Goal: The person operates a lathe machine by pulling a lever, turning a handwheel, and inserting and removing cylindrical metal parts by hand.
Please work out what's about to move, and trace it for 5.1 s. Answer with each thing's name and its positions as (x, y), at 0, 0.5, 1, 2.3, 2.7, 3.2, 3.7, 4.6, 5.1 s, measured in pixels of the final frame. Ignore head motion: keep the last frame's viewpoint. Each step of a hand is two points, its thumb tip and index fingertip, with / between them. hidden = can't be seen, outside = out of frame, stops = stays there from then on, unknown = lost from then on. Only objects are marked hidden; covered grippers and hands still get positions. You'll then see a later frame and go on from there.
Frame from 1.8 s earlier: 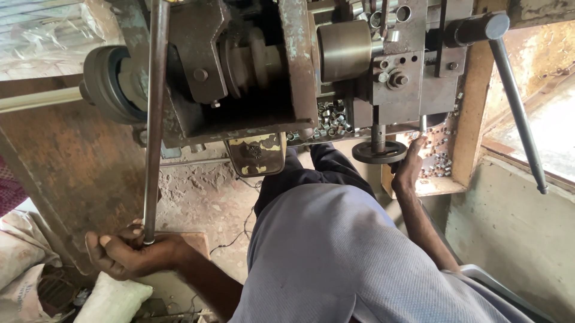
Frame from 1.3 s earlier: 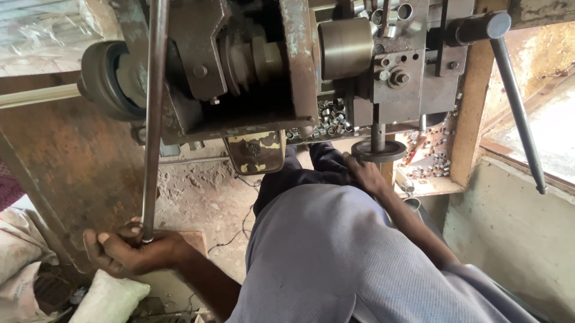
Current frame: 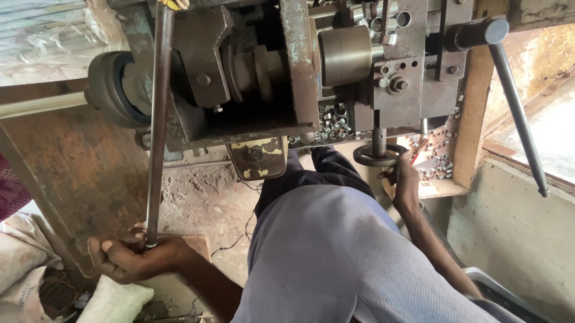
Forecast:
left hand: (118, 243)/(107, 239) (108, 246)/(101, 233) (123, 236)/(105, 239) (107, 245)/(98, 233) (107, 245)/(102, 232) (125, 234)/(107, 235) (101, 249)/(86, 236) (104, 245)/(94, 231) (127, 226)/(106, 237)
right hand: (396, 159)/(382, 170) (425, 146)/(392, 155) (389, 158)/(383, 164) (418, 147)/(393, 149) (423, 145)/(391, 153) (396, 161)/(390, 172) (356, 160)/(354, 164) (417, 144)/(389, 152) (364, 159)/(362, 166)

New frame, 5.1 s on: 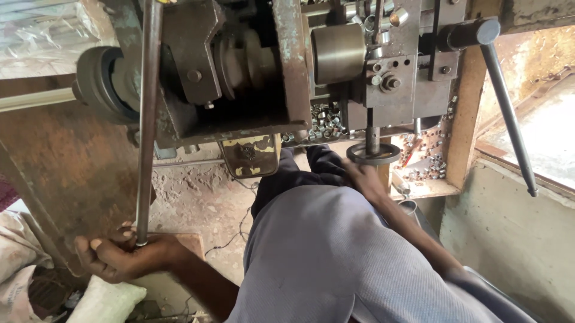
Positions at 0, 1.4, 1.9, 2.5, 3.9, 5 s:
long steel lever: (147, 115) (148, 115) (145, 115) (147, 115) (156, 114) (179, 120)
left hand: (118, 225)/(96, 237) (117, 230)/(89, 238) (95, 247)/(83, 232) (112, 236)/(97, 237) (114, 243)/(119, 230) (139, 241)/(133, 225)
right hand: (358, 158)/(357, 165) (396, 154)/(380, 167) (416, 143)/(386, 152) (393, 163)/(384, 170) (421, 141)/(392, 149) (369, 160)/(367, 158)

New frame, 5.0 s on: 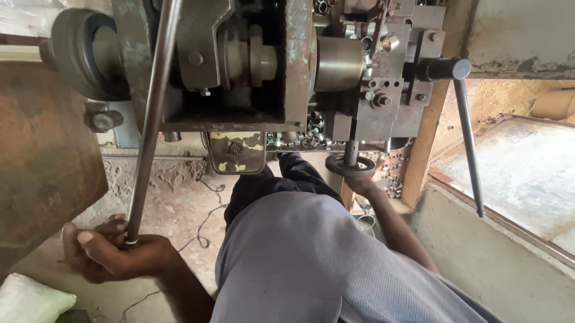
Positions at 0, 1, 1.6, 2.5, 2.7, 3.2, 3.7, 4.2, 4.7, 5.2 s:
long steel lever: (152, 106) (132, 110) (132, 113) (133, 114) (133, 114) (133, 116) (132, 116) (127, 118) (153, 108) (113, 84)
dark metal handwheel: (350, 165) (350, 166) (350, 164) (350, 164) (350, 164) (349, 166) (351, 165) (348, 163) (347, 163) (333, 150)
left hand: (86, 238)/(79, 219) (52, 239)/(34, 220) (74, 240)/(53, 226) (74, 233)/(50, 233) (53, 234)/(72, 232) (50, 240)/(52, 226) (53, 238)/(50, 222) (52, 245)/(49, 225) (105, 232)/(96, 217) (139, 220)/(126, 198)
right hand: (337, 173)/(335, 170) (385, 161)/(362, 164) (365, 167)/(351, 181) (329, 175)/(324, 171) (363, 178)/(352, 175) (382, 160)/(361, 161) (388, 158)/(364, 164) (356, 168)/(350, 172) (365, 172)/(356, 176) (336, 162)/(339, 155)

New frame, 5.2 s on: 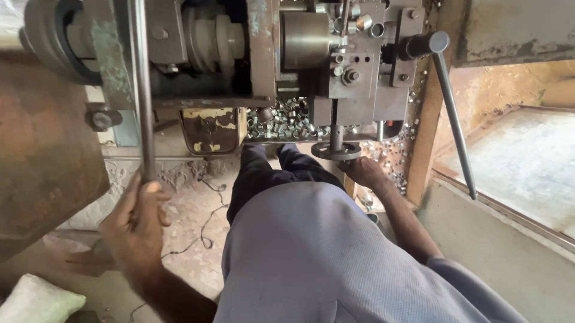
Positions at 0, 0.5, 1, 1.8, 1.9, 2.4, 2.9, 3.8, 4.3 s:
long steel lever: (141, 63) (158, 79) (181, 72) (160, 61) (158, 63) (156, 75) (158, 86) (160, 92) (162, 97)
dark metal handwheel: (336, 150) (338, 165) stops
short shiny metal ring: (377, 30) (377, 30) (377, 30) (377, 30) (377, 30) (384, 40) hidden hidden hidden
short shiny metal ring: (364, 22) (364, 22) (387, 52) (373, 36) (373, 36) (373, 36) hidden hidden hidden
left hand: (152, 188)/(143, 168) (165, 183)/(152, 170) (177, 172)/(163, 164) (165, 166)/(155, 155) (163, 168)/(155, 157) (162, 174)/(153, 165) (163, 178)/(156, 168) stops
right hand: (340, 164)/(343, 158) (393, 88)/(403, 72) (382, 57)/(393, 47) (392, 86)/(407, 93) (405, 80)/(413, 91) (400, 41)/(404, 14) (356, 38)/(342, 27) (396, 65)/(405, 56) (296, 142)/(291, 138)

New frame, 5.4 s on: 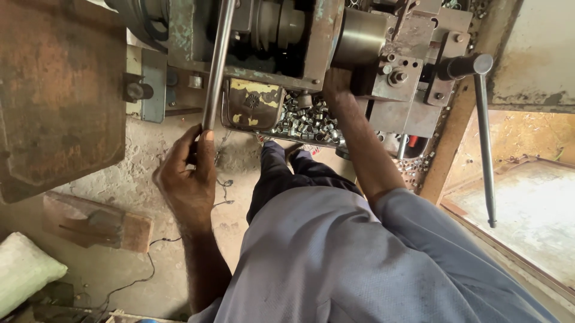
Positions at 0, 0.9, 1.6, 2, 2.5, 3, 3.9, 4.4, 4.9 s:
long steel lever: (218, 56) (208, 40) (216, 24) (212, 28) (211, 53) (168, 40) (155, 39) (148, 44) (146, 46)
dark metal handwheel: (360, 155) (360, 155) (360, 155) (360, 155) (360, 155) (357, 155) (366, 144) stops
left hand: (206, 136)/(200, 127) (197, 136)/(189, 128) (207, 134)/(193, 121) (203, 133)/(187, 125) (163, 159)/(166, 149) (63, 155)/(57, 132) (29, 134)/(64, 132) (23, 139)/(32, 124) (20, 146)/(39, 129)
right hand: (327, 75)/(327, 67) (322, 137)/(335, 143) (443, 12)/(448, 2) (424, 96)/(425, 83) (371, 183)/(382, 174) (345, 165)/(346, 166) (355, 174)/(342, 178) (336, 167)/(330, 178) (360, 172)/(374, 172)

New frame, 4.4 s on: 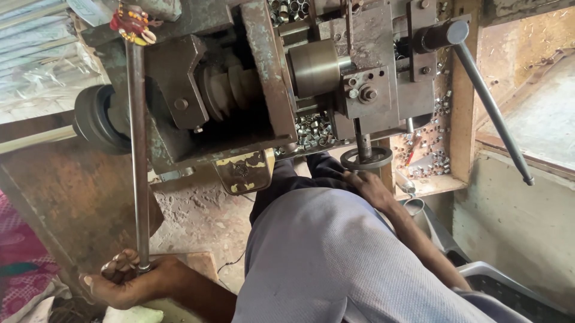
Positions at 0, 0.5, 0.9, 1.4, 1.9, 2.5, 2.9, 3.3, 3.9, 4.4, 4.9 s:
long steel lever: (139, 151) (139, 151) (144, 154) (141, 154) (142, 152) (141, 150) (141, 149) (141, 146) (154, 144) (156, 144) (144, 147)
left hand: (94, 286)/(93, 268) (95, 289)/(100, 266) (104, 281)/(94, 266) (99, 288)/(100, 270) (97, 281)/(100, 267) (101, 288)/(107, 265) (99, 281)/(101, 263) (99, 277)/(101, 261) (147, 249)/(128, 262) (147, 253)/(133, 258) (107, 278)/(104, 261)
right hand: (349, 174)/(348, 181) (375, 172)/(389, 165) (362, 160)/(370, 159) (366, 169)/(369, 183) (413, 154)/(394, 174) (415, 145)/(392, 166) (391, 153)/(374, 171) (383, 165)/(376, 167) (352, 160)/(353, 162) (353, 158)/(350, 157) (338, 167)/(349, 177)

